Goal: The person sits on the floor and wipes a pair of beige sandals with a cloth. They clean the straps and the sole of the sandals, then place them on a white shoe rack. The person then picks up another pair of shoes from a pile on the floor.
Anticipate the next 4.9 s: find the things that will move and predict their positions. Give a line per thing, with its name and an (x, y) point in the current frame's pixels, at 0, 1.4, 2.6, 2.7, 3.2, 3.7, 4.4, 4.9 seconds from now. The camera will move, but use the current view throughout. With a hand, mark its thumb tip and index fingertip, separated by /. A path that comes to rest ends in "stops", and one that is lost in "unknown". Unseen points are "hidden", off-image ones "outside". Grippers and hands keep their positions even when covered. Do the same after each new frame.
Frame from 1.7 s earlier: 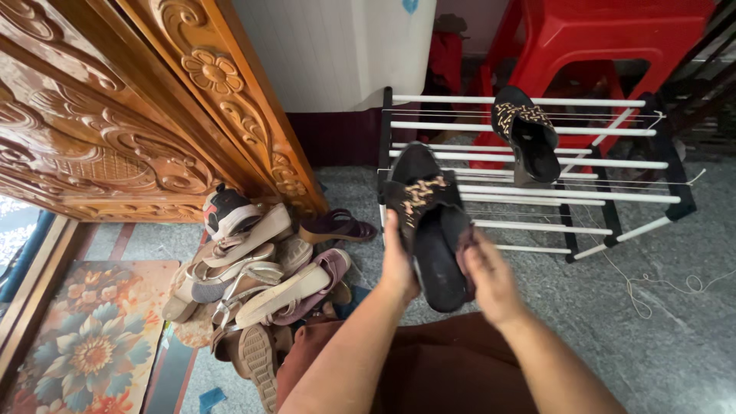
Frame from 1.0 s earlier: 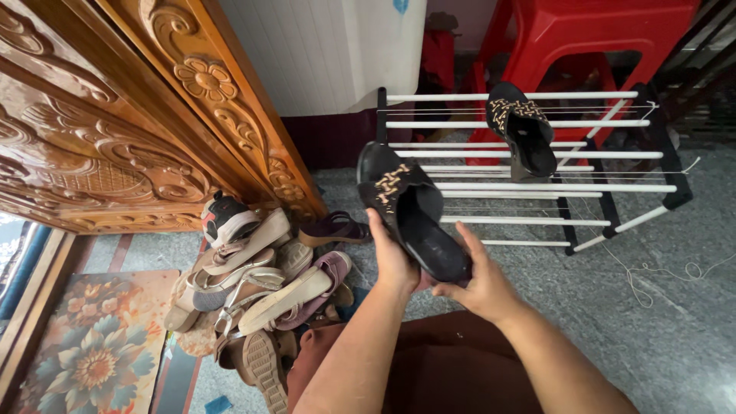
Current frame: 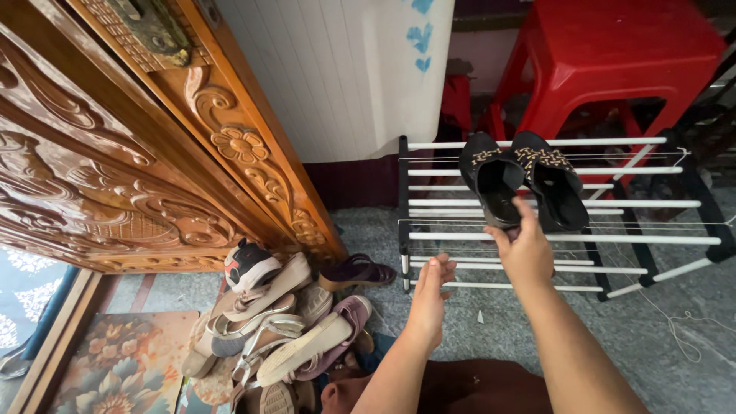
black sandal with gold-patterned strap: (491, 179) (495, 184) (536, 290) (527, 311) (473, 322) (445, 322) (434, 261) (430, 242)
black sandal with gold-patterned strap: (550, 181) (548, 176) (592, 307) (578, 326) (515, 320) (480, 314) (454, 243) (450, 232)
purple cloth: hidden (411, 258) (419, 257) (405, 258) (383, 266) (386, 258) (388, 262) (390, 266)
left hand: (431, 262)/(449, 257) (419, 256)/(407, 241) (431, 259)/(416, 241) (416, 259)/(402, 241) (399, 273)/(382, 253) (400, 264)/(383, 245) (404, 271)/(389, 251) (406, 279)/(392, 259)
right hand: (486, 229)/(519, 204) (513, 184)/(539, 185) (593, 297)/(604, 300) (580, 319)/(588, 322) (495, 322)/(503, 327) (465, 320)/(471, 325) (443, 250)/(447, 246) (436, 243)/(444, 242)

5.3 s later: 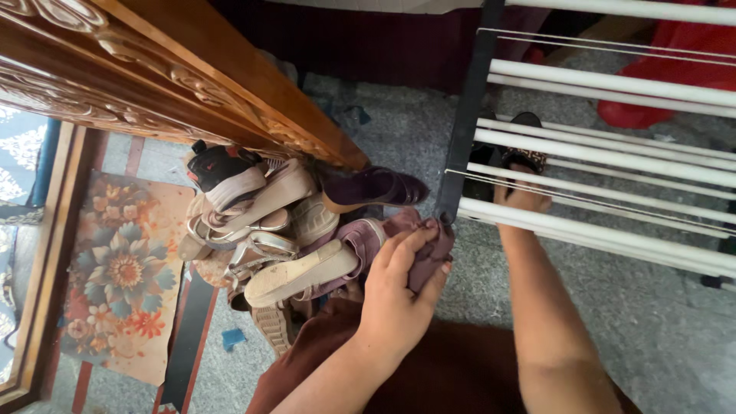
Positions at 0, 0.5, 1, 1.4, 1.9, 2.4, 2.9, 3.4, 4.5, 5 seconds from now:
black sandal with gold-patterned strap: (483, 167) (482, 167) (470, 194) stops
black sandal with gold-patterned strap: (521, 159) (516, 161) (505, 212) stops
purple cloth: (423, 246) (404, 227) (402, 231) (420, 262) (484, 297) (641, 382) (636, 387) outside (642, 376) (642, 385)
beige sandal with pale pink straps: (300, 274) (300, 274) (300, 274) (300, 274) (300, 274) (300, 274) (301, 273) (299, 264) (383, 309) (504, 366)
left hand: (445, 268)/(429, 230) (438, 265)/(420, 227) (436, 264)/(417, 225) (436, 268)/(424, 252) (479, 348)/(469, 275) (320, 261)/(317, 245) (324, 256)/(320, 249) (326, 250)/(323, 230) (353, 331)/(275, 256) (488, 362)/(419, 265)
right hand: (497, 174)/(514, 164) (459, 210)/(488, 182) (453, 221)/(475, 189) (408, 257)/(422, 228) (478, 303)/(481, 265) (644, 383)/(663, 371) (630, 389)/(644, 363) outside/(685, 388) (647, 374)/(648, 340) (668, 387)/(684, 364)

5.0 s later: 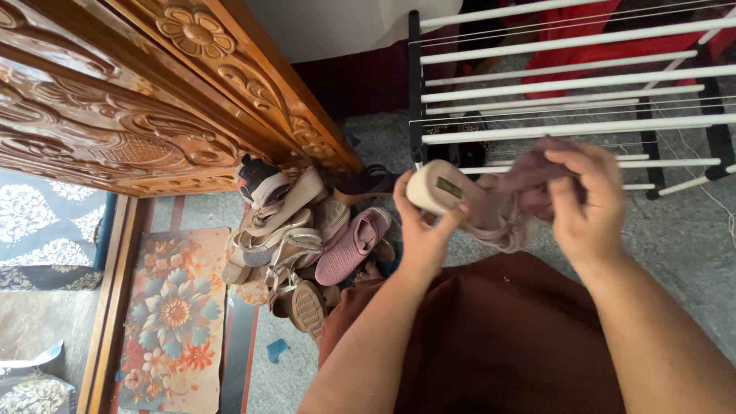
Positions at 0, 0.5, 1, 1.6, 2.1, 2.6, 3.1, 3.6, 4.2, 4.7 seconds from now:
purple cloth: (541, 178) (457, 215) (477, 216) (468, 204) (472, 184) (485, 170) (595, 146) (524, 147) (632, 139) (565, 142)
beige sandal with pale pink straps: (469, 205) (508, 177) (469, 154) (451, 158) (451, 158) (470, 163) (478, 168) (506, 191) (514, 204) (509, 204)
left hand: (461, 208)/(409, 172) (427, 185)/(445, 184) (449, 221)/(478, 174) (442, 182)/(476, 172) (431, 167)/(468, 162) (451, 175)/(477, 165) (455, 170)/(483, 173) (497, 193)/(497, 187) (498, 198)/(508, 202) (485, 202)/(505, 210)
right hand: (552, 172)/(553, 154) (472, 231)/(441, 223) (479, 254)/(468, 220) (469, 212)/(470, 190) (485, 200)/(479, 184) (483, 184)/(483, 167) (622, 144)/(628, 130) (537, 148)/(536, 144) (633, 142)/(646, 130) (577, 157)/(558, 152)

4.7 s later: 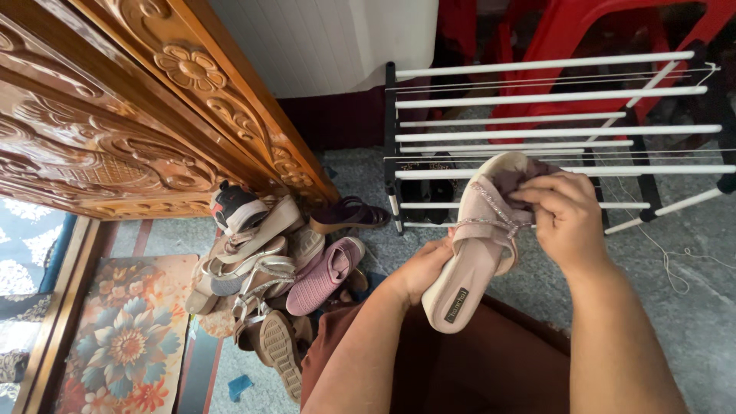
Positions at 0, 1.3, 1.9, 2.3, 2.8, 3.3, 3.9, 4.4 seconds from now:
purple cloth: (524, 184) (563, 182) (487, 194) (513, 187) (477, 202) (480, 206) (496, 197) (449, 221)
beige sandal with pale pink straps: (478, 239) (464, 223) (468, 224) (480, 220) (459, 201) (447, 199) (472, 209) (439, 189)
left hand: (456, 236)/(475, 244) (441, 221)/(465, 227) (461, 225)/(463, 211) (476, 228)/(458, 205) (449, 212)/(433, 190) (440, 209)/(425, 189) (463, 220)/(446, 195) (431, 205)/(431, 193)
right hand: (536, 198)/(519, 193) (572, 194)/(563, 182) (469, 225)/(474, 212) (488, 209)/(492, 202) (468, 224)/(466, 209) (472, 227)/(465, 210) (496, 210)/(496, 199) (447, 239)/(443, 225)

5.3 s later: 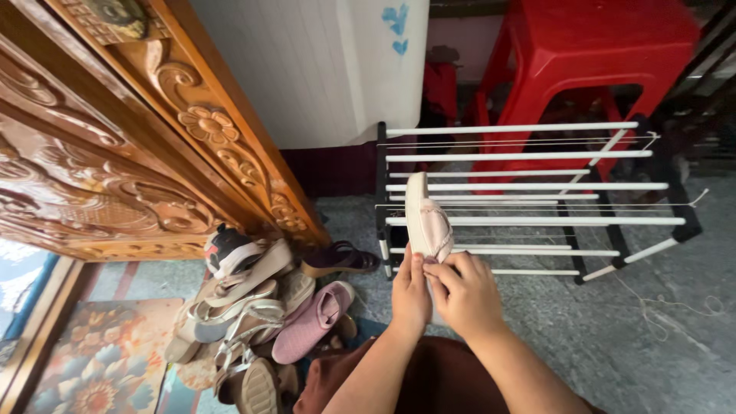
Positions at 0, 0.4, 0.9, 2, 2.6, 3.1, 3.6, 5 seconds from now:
purple cloth: (432, 263) (417, 278) (410, 284) (450, 271) (451, 274) (470, 256) (456, 264) (452, 265)
beige sandal with pale pink straps: (427, 232) (402, 229) (385, 230) (423, 237) (430, 245) (455, 256) (441, 252) (425, 241)
left hand: (414, 255)/(415, 240) (391, 247)/(398, 231) (375, 245)/(388, 233) (401, 245)/(424, 238) (413, 246)/(438, 243) (442, 256)/(456, 253) (427, 252)/(442, 250) (428, 248)/(432, 242)
right hand: (429, 278)/(427, 269) (421, 294)/(415, 282) (418, 299)/(407, 287) (457, 259)/(460, 249) (455, 260)/(451, 240) (455, 255)/(466, 246) (448, 264)/(452, 254) (446, 271)/(446, 254)

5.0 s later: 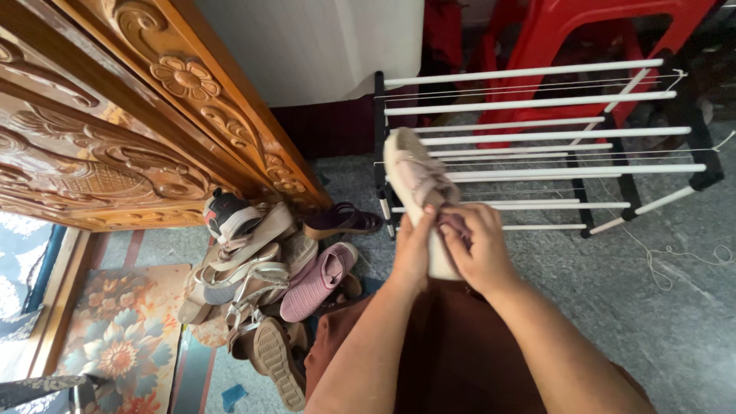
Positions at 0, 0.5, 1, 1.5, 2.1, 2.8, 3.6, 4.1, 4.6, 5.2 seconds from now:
purple cloth: (453, 224) (444, 225) (485, 212) (490, 213) (499, 205) (499, 208) (514, 215) (533, 222) (518, 230) (527, 217)
beige sandal with pale pink straps: (425, 200) (417, 196) (432, 202) (443, 211) (448, 208) (451, 215) (458, 227) (466, 244) (466, 221) (457, 219)
left hand: (428, 207)/(432, 201) (423, 207)/(426, 196) (417, 210)/(450, 210) (459, 241)/(459, 219) (465, 250)/(461, 217) (471, 271)/(457, 215) (446, 235)/(456, 228) (452, 259)/(451, 235) (421, 234)/(428, 198) (445, 221)/(451, 222)
right hand: (447, 230)/(447, 213) (439, 233)/(440, 211) (499, 198)/(499, 182) (489, 204)/(489, 186) (499, 200)/(496, 182) (498, 201)/(495, 186) (511, 209)/(519, 190) (527, 198)/(529, 183) (487, 226)/(504, 201) (505, 198)/(524, 183)

